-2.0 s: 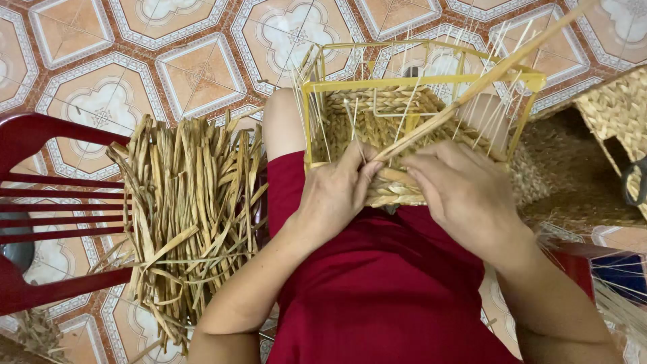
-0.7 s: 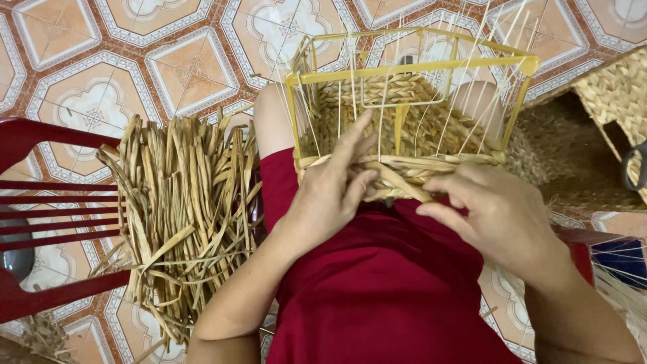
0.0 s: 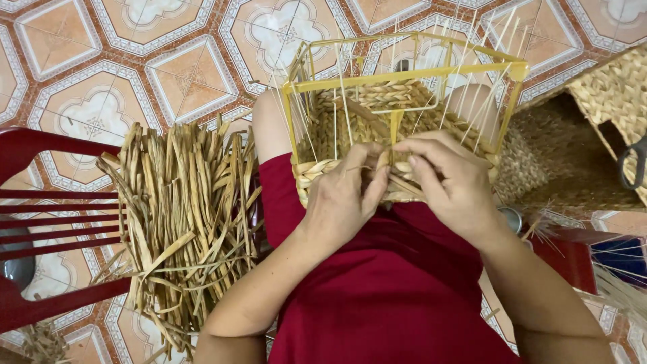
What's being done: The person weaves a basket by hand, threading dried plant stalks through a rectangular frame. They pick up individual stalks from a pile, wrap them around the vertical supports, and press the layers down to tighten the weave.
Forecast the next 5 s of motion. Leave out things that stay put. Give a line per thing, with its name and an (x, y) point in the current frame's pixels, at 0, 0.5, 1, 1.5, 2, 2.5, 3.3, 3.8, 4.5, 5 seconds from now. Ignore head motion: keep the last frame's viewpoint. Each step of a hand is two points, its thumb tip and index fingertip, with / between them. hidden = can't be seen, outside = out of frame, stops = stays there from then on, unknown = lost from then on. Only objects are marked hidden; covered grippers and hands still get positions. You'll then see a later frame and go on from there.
long dried stalk: (406, 185) (470, 235) (473, 237) (473, 237) (534, 143) (468, 75) (441, 182) (461, 193) (490, 211) (490, 211)
short dried stalk: (366, 116) (369, 113) (428, 131) (497, 162) (451, 164) (462, 191) (446, 159) (481, 141) (483, 157) (467, 160)
left hand: (386, 168)/(375, 150) (390, 152)/(392, 148) (390, 159)/(391, 155) (358, 150)/(366, 132) (404, 178)/(405, 169) (408, 156)/(402, 157) (418, 149)/(422, 145) (419, 159)/(418, 157) (443, 167)/(453, 149) (295, 148)/(299, 130)
right hand: (412, 159)/(401, 144) (407, 142)/(399, 108) (444, 151)/(436, 119) (494, 163)/(479, 152) (487, 177)/(475, 163) (444, 167)/(439, 161) (449, 210)/(460, 179) (451, 161)/(450, 148) (478, 163)/(495, 152) (498, 163)/(508, 159)

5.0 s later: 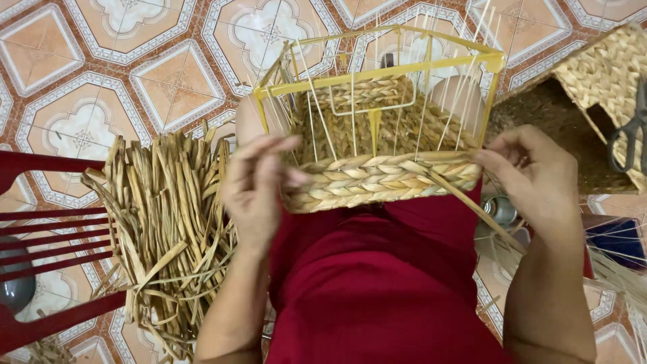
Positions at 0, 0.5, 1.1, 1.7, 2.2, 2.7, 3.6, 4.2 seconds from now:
long dried stalk: (470, 205) (470, 205) (470, 205) (470, 205) (470, 205) (470, 205) (470, 205) (499, 114)
short dried stalk: (445, 157) (456, 159) (456, 159) (456, 159) (456, 159) (456, 159) (426, 158) hidden
long flat golden stalk: hidden hidden (114, 205) (349, 186) (531, 162) (535, 165) (542, 171) (459, 166)
left hand: (270, 156)/(273, 137) (202, 240)/(183, 234) (125, 218)/(125, 212) (283, 209)/(285, 196) (307, 220)/(311, 198) (412, 170)/(411, 150) (408, 171)/(402, 166) (424, 162)/(416, 161)
right hand: (481, 155)/(491, 150) (557, 142)/(551, 148) (559, 141)/(557, 145) (427, 205)/(428, 170) outside/(634, 184) unknown

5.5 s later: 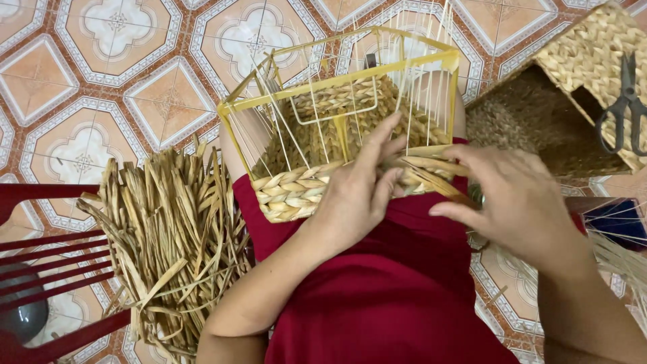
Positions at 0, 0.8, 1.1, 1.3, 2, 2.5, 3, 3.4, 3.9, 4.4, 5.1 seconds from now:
long dried stalk: (435, 164) (447, 179) (454, 187) (460, 194) (460, 194) (447, 189) (433, 134) (438, 113) (487, 121) (442, 137) (434, 131)
long flat golden stalk: (442, 184) (509, 115) (517, 200) (542, 175) (453, 153) (472, 159) (451, 172) (471, 182) (468, 185) (454, 169) (451, 162)
left hand: (395, 164)/(395, 129) (414, 147)/(402, 154) (411, 161)/(402, 155) (417, 154)/(414, 143) (433, 143)/(432, 148) (421, 167)/(430, 121) (441, 163)/(426, 157) (435, 147)/(428, 138) (430, 142)/(427, 136) (448, 145)/(444, 139) (439, 137)/(445, 138)
right hand: (444, 201)/(459, 160) (446, 171)/(446, 162) (429, 144)/(428, 127) (472, 136)/(466, 131) (453, 165)/(462, 151) (462, 212)/(469, 196) (445, 140)/(439, 133) (465, 125)/(453, 107) (469, 127)/(473, 110) (454, 177)/(477, 142) (465, 174)/(462, 155)

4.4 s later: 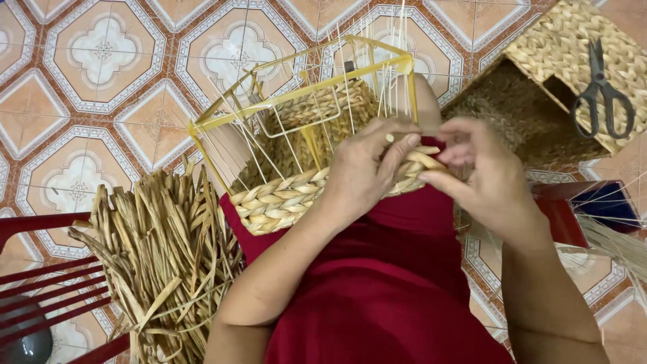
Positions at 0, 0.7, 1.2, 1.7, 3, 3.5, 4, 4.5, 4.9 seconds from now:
woven basket with yellow frame: (311, 135) (309, 135) (309, 136) (310, 136) (322, 133) (319, 134) (322, 134) (344, 121) (343, 122)
long dried stalk: (394, 138) (389, 132) (380, 142) (379, 138) (379, 131) (376, 139) hidden hidden hidden
long flat golden stalk: (433, 164) (430, 158) (421, 130) (456, 56) (349, 243) (350, 266) (350, 253) (358, 252) (358, 252)
left hand: (418, 142)/(415, 137) (409, 135)/(416, 135) (394, 146)/(412, 124) (392, 137)/(399, 109) (368, 171)/(380, 152) (407, 162)/(402, 151) (364, 161)/(356, 157) (171, 228)/(169, 222) (224, 215)/(211, 220)
right hand: (429, 173)/(447, 137) (440, 169)/(435, 150) (421, 139)/(427, 122) (427, 140)/(431, 107) (403, 135)/(404, 126) (408, 132)/(403, 126) (412, 138)/(414, 126) (480, 127)/(480, 124) (474, 133)/(474, 133)

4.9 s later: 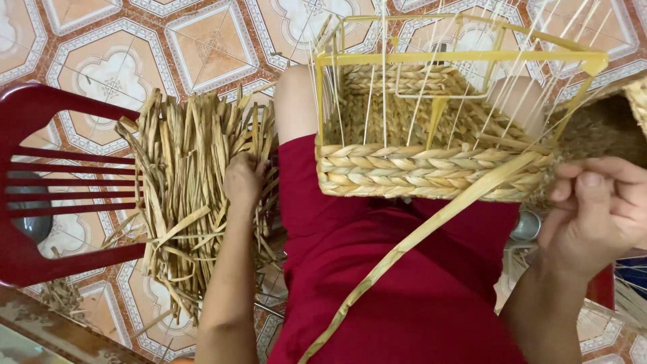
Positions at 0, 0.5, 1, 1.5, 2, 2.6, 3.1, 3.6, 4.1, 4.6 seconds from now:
tapered dried stalk: hidden hidden (196, 122) (134, 118) (344, 191) (395, 246) (379, 228) (395, 222) (446, 187) (530, 154)
thick brown dried stalk: hidden hidden (210, 132) (149, 135) (317, 174) (308, 178) (402, 190) (436, 176) (442, 183) (527, 151)
left hand: (266, 162)/(251, 162) (256, 143)/(247, 147) (209, 138)/(210, 137) (154, 155)/(159, 147) (287, 201)/(299, 185) (276, 198)/(284, 185) (388, 210)/(401, 173) (424, 185)/(431, 169) (453, 199)/(454, 169) (547, 172)/(556, 148)
right hand: (595, 171)/(595, 171) (582, 171)/(582, 171) (585, 168)/(588, 168) (568, 167)/(566, 170) (394, 178)/(390, 163) (478, 193)/(481, 134) (440, 196)/(443, 161) (441, 200)/(485, 127) (467, 187)/(471, 167) (530, 144)/(540, 129)

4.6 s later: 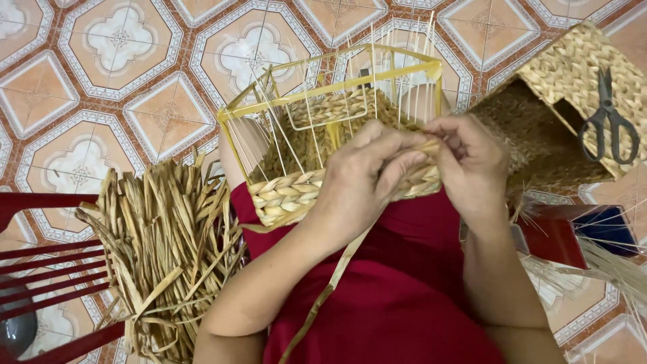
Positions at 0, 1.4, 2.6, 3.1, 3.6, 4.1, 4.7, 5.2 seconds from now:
long flat golden stalk: (342, 263) (269, 282) (240, 209) (234, 187) (244, 164) (243, 164) (241, 186) (248, 208)
tapered dried stalk: (420, 150) (392, 155) (316, 266) (279, 228) (250, 228) (273, 166) (346, 179) (253, 207)
thick brown dried stalk: (417, 148) (397, 149) hidden hidden hidden (238, 146) (206, 143) (359, 156)
left hand: (423, 164)/(424, 142) (375, 167)/(379, 150) (402, 175)/(395, 144) (394, 196)/(380, 155) (375, 169)/(365, 152) (387, 187)/(380, 168) (351, 136)/(368, 145) (349, 168)/(340, 143)
right hand: (427, 139)/(429, 126) (418, 151)/(415, 131) (409, 141)/(398, 135) (409, 138)/(408, 131) (389, 171)/(383, 141) (394, 146)/(397, 138) (399, 139)/(392, 135) (381, 154)/(382, 140)

